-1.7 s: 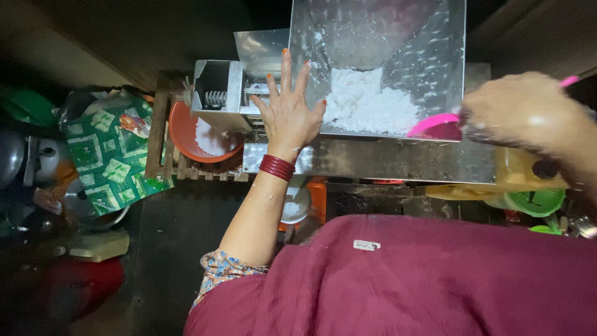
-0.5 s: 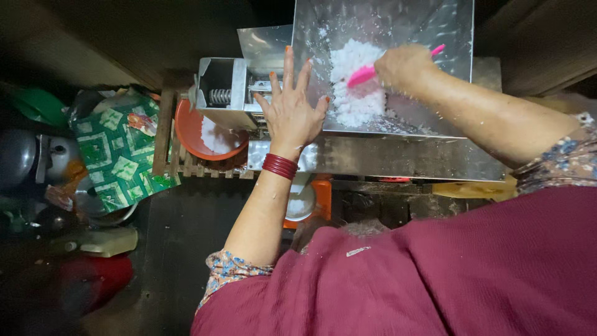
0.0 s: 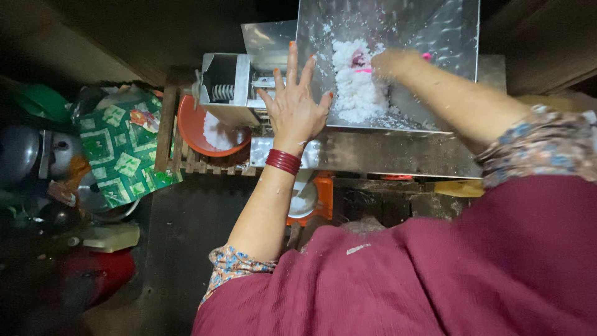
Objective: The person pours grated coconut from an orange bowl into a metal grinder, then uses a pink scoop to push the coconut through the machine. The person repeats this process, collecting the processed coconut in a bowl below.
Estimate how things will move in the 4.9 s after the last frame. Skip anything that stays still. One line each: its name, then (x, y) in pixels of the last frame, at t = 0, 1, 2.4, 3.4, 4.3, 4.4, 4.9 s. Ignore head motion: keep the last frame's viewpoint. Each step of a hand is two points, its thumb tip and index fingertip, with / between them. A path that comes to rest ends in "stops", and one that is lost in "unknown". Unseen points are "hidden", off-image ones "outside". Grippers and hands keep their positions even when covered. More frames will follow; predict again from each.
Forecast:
pink plastic scoop: (368, 70) (390, 48) (414, 98) (387, 45) (376, 62) (373, 51) (377, 57)
right hand: (381, 77)/(381, 74) (389, 53)/(407, 50) (435, 93)/(445, 88) (398, 60)/(405, 58) (389, 64)/(395, 64) (394, 50)/(401, 54) (384, 69)/(396, 68)

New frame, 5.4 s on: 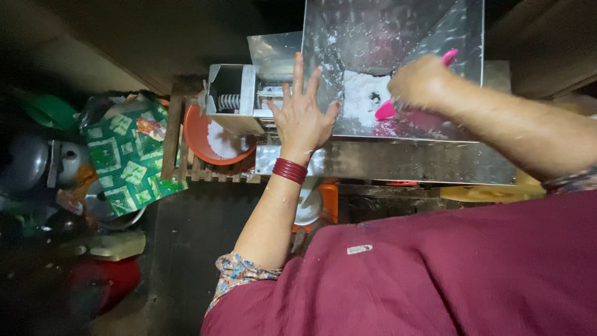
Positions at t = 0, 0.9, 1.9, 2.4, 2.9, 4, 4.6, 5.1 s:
pink plastic scoop: (389, 108) (368, 76) (411, 78) (412, 78) (412, 78) (380, 63) (507, 210) (421, 174)
right hand: (408, 100)/(413, 98) (388, 80)/(393, 80) (418, 89)/(424, 83) unknown

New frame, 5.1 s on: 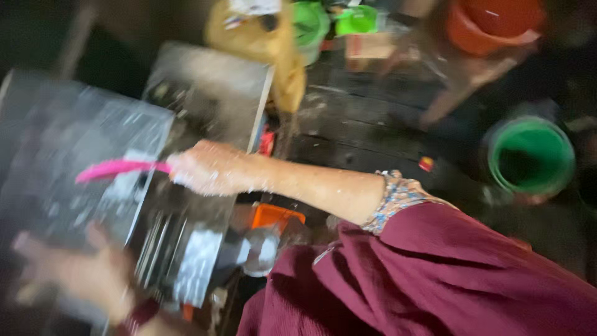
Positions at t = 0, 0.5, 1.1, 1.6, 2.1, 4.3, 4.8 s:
pink plastic scoop: (126, 167) (84, 105) (117, 163) (127, 171) (145, 162) hidden hidden
left hand: (105, 218)/(26, 230) (98, 215)/(19, 226) (92, 229)/(17, 243) (99, 223)/(33, 234) (103, 215)/(46, 226) outside (131, 279)/(123, 291)
right hand: (174, 176)/(180, 174) (102, 112)/(97, 110) (109, 146)/(106, 143) (109, 150)/(113, 144) (152, 133)/(155, 122) unknown

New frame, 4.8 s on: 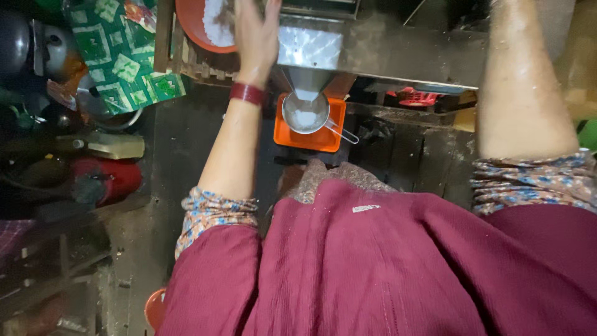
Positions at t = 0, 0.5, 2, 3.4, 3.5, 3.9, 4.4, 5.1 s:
left hand: (273, 5)/outside outside outside outside outside outside stops

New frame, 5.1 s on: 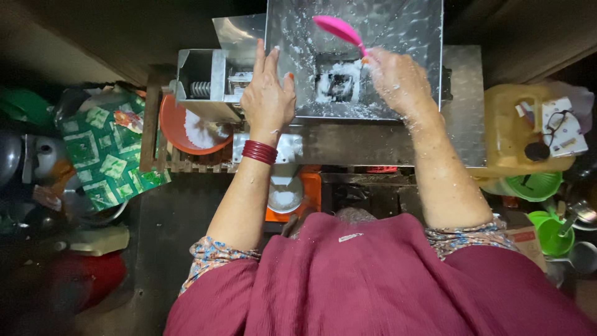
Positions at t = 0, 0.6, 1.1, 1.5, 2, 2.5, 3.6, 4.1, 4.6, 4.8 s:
pink plastic scoop: (345, 33) (354, 19) (353, 20) (364, 24) (480, 104) outside outside (362, 215) (295, 213) (300, 192)
empty orange bowl: hidden hidden hidden hidden hidden outside (548, 315) (300, 254) (186, 252) (164, 245)
left hand: (289, 77)/(275, 49) (290, 79)/(277, 51) (290, 75)/(275, 49) (292, 72)/(279, 47) (294, 84)/(287, 61) (257, 95)/(249, 75) (329, 254)/(314, 232) (264, 258)/(269, 257) (197, 291)/(196, 284) (184, 274)/(184, 269)
right hand: (368, 62)/(366, 58) (377, 55)/(375, 49) (374, 53)/(374, 48) (382, 51)/(380, 47) (459, 130)/(449, 122) (469, 315)/(472, 312) (500, 332)/(499, 330) (349, 245)/(350, 246) (300, 233)/(307, 236) (303, 215)/(307, 218)

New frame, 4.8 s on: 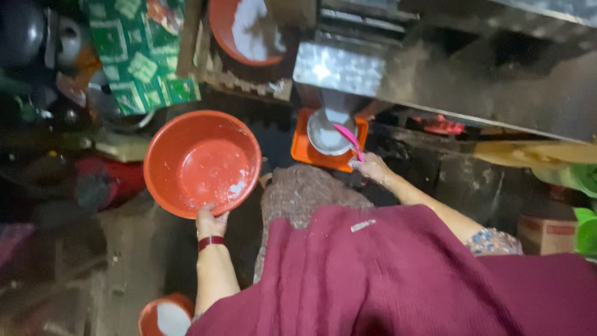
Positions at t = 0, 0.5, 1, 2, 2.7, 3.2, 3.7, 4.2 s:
pink plastic scoop: (350, 138) (278, 127) (273, 137) (290, 96) (309, 103) (268, 149) (245, 194) (256, 230)
orange bowl of grated coconut: (250, 28) (250, 28) (250, 28) (266, 24) (264, 25) (254, 63) (247, 117) (267, 162)
empty orange bowl: (202, 164) (151, 68) (161, 72) outside outside outside (261, 21) (259, 35)
left hand: (213, 200)/(212, 194) (155, 119)/(155, 115) (165, 121)/(163, 117) (186, 48)/(166, 29) (200, 18)/outside (233, 8)/outside (231, 48)/(233, 37) (251, 67)/(231, 56)
right hand: (349, 163)/(351, 168) (274, 152)/(277, 153) (270, 156)/(274, 160) (295, 90)/(294, 94) (293, 102)/(294, 103) (277, 128)/(276, 130) (252, 179)/(255, 177) (266, 215)/(269, 213)

